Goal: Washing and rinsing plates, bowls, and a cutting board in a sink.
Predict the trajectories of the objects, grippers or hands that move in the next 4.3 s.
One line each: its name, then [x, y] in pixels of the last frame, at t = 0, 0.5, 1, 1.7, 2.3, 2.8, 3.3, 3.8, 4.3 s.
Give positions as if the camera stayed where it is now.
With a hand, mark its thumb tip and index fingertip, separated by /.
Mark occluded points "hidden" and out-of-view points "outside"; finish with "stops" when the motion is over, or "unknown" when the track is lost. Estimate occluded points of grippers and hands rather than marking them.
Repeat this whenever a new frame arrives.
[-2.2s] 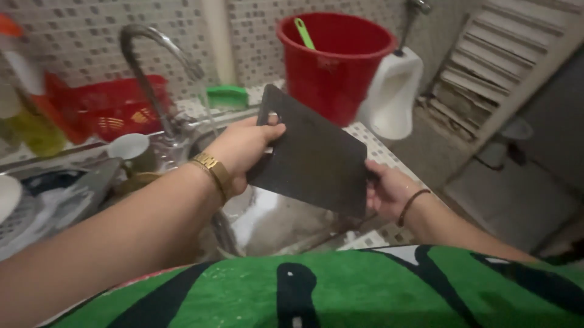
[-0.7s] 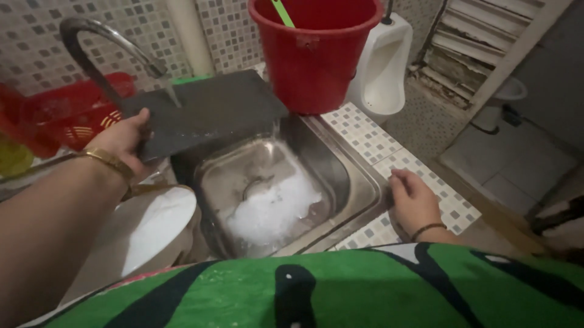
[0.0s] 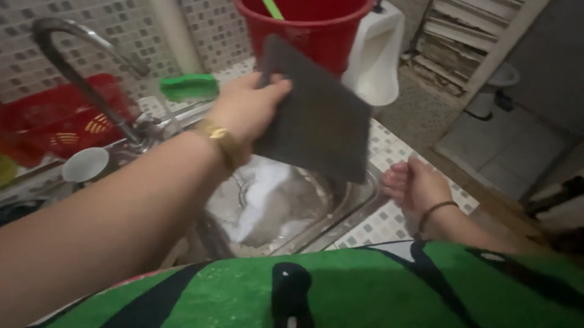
dark cutting board: [315, 114] [298, 140] [280, 136] [310, 128] [370, 169] [406, 161] [385, 160] hidden hidden
curved chrome faucet spout: [64, 26] [64, 26] [64, 26] [64, 26] [64, 26] [64, 26] [64, 26] [64, 26] [27, 20]
left hand: [285, 82]/[290, 85] [263, 111]/[270, 114] [236, 108]/[244, 117] [261, 113]/[266, 114] [317, 137]/[321, 147] [261, 120]/[265, 124] [147, 82]/[159, 85] [64, 142]/[79, 144] [76, 162]/[85, 158]
right hand: [412, 160]/[394, 170] [368, 183]/[374, 167] [390, 163]/[420, 148] [399, 148]/[394, 146] [438, 172]/[442, 172] [443, 182]/[452, 177] [431, 176]/[434, 168] [206, 109]/[205, 112] [189, 60]/[176, 67]

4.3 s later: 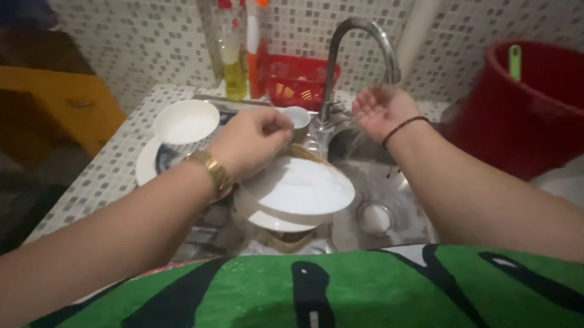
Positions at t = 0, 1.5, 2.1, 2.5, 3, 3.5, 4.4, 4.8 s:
olive green mug: [295, 124] [295, 124] [319, 103] [329, 95] [343, 96] [329, 96] [288, 91] [299, 99]
gray plate: hidden [258, 151] [264, 131] [270, 129] [264, 128] [264, 132] [285, 108] [285, 108]
curved chrome faucet spout: [363, 25] outside stops
left hand: [289, 135]/[289, 132] [287, 134]/[290, 131] [289, 141]/[292, 137] [292, 143]/[295, 138] [292, 144]/[294, 137] [301, 139]/[301, 133] [296, 131]/[280, 103] [287, 108]/[298, 110]
right hand: [387, 89]/[374, 90] [323, 121]/[326, 113] [326, 133]/[315, 121] [343, 125]/[330, 120] [357, 100]/[351, 99] [356, 90]/[341, 94] [294, 111]/[299, 96] [298, 124]/[311, 104]

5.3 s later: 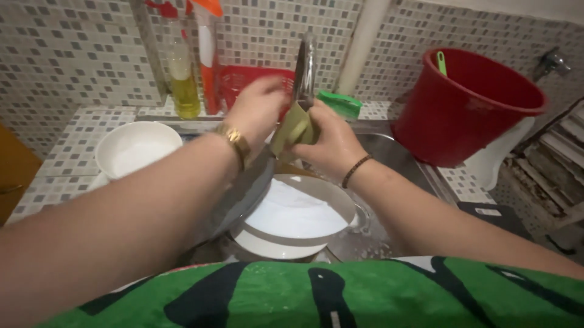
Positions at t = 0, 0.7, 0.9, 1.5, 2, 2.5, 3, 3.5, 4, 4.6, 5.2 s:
olive green mug: [294, 130] [300, 140] [296, 148] [309, 147] [294, 139] [279, 133] [284, 134] [280, 134] [288, 132] [282, 141] [295, 138]
curved chrome faucet spout: [308, 40] [321, 30] stops
left hand: [285, 93]/[286, 82] [282, 112]/[293, 122] [280, 133]/[298, 135] [290, 120]/[305, 126] [268, 104]/[279, 112] [249, 121]/[265, 123] [243, 104]/[242, 118] [245, 107]/[256, 115] [257, 118]/[273, 119] [251, 127]/[265, 123] [240, 126]/[258, 137]
right hand: [292, 148]/[296, 125] [301, 160]/[296, 129] [299, 168]/[303, 143] [291, 174]/[286, 155] [297, 115]/[280, 120] [264, 145]/[264, 135] [271, 153]/[268, 138] [274, 149]/[268, 132] [273, 141]/[272, 129] [280, 122]/[269, 125] [273, 157]/[273, 134]

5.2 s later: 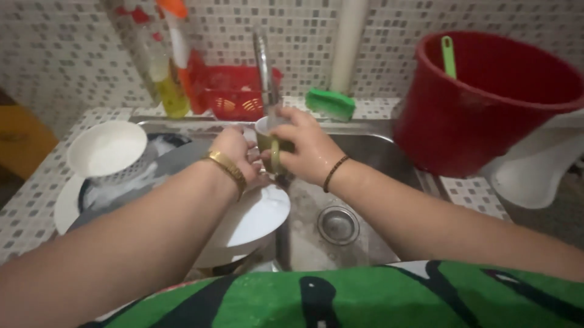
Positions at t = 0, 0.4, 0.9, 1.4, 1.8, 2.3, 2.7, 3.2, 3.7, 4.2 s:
olive green mug: [273, 141] [303, 146] [430, 192] [467, 181] [461, 168] [467, 171] stops
gray plate: [164, 173] [164, 173] [164, 173] [164, 173] [164, 173] [164, 173] [130, 174] [86, 176] [18, 132] [95, 147]
curved chrome faucet spout: [260, 36] [260, 36] [260, 36] [260, 36] [260, 36] [260, 36] [260, 36] [256, 13] [203, 17] [203, 17]
left hand: [242, 128]/[261, 138] [289, 104]/[296, 115] [294, 97]/[295, 101] [287, 105]/[292, 110] [286, 109]/[287, 112] [277, 112]/[283, 107] [241, 155]/[247, 141] [190, 205]/[199, 164] [192, 168]/[194, 164] [200, 185]/[225, 164]
right hand: [267, 159]/[267, 136] [332, 120]/[301, 127] [457, 182]/[439, 180] [467, 185]/[475, 172] [453, 180]/[457, 167] [462, 156]/[463, 138] [336, 153]/[330, 145] [287, 91]/[274, 95] [261, 118]/[252, 136] [287, 129]/[265, 142]

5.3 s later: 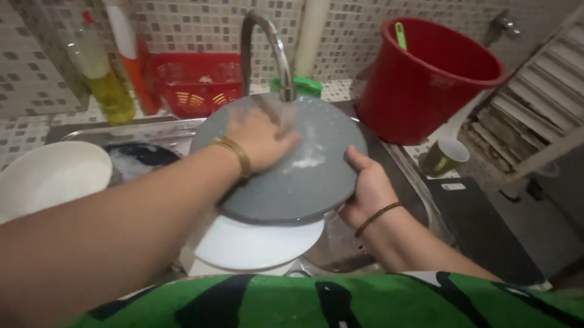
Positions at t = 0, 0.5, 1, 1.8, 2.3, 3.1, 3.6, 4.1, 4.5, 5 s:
gray plate: [278, 157] [274, 128] [277, 132] [299, 151] [296, 144] [283, 142] [283, 141] [281, 128] [307, 134] [343, 104]
left hand: [297, 138]/[294, 113] [204, 109]/[203, 111] [211, 121]/[230, 124] [231, 126]/[252, 132] [228, 119]/[249, 124] [212, 117]/[235, 123] [213, 114]/[238, 122] [216, 103]/[236, 112] [244, 98]/[266, 114] [263, 115]/[276, 134]
right hand: [349, 148]/[328, 152] [344, 131]/[324, 133] [274, 131]/[285, 110] [262, 121]/[271, 102] [266, 131]/[273, 101] [288, 120]/[297, 107] [289, 130]/[300, 100] [301, 171]/[297, 137] [368, 133]/[356, 136] [404, 88]/[396, 86]

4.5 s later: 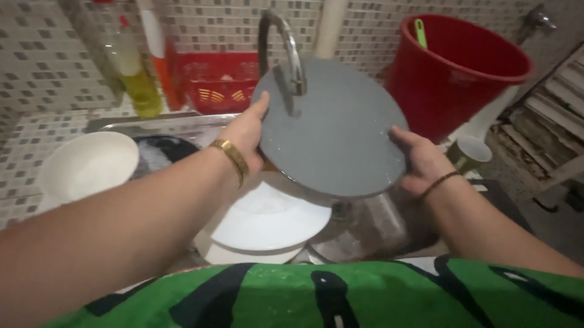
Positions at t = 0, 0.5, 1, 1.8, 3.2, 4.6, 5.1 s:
gray plate: [328, 128] [367, 96] [377, 120] [301, 142] [300, 142] [338, 144] [325, 153]
left hand: [265, 91]/[286, 108] [284, 110]/[296, 128] [285, 94]/[307, 123] [247, 106]/[266, 106] [245, 111]/[265, 108] [270, 111]/[290, 112] [254, 111]/[261, 122]
right hand: [392, 127]/[379, 131] [434, 79]/[424, 77] [426, 114]/[427, 102] [277, 155]/[266, 125] [305, 133]/[303, 105] [387, 119]/[398, 107] [396, 134]/[370, 139]

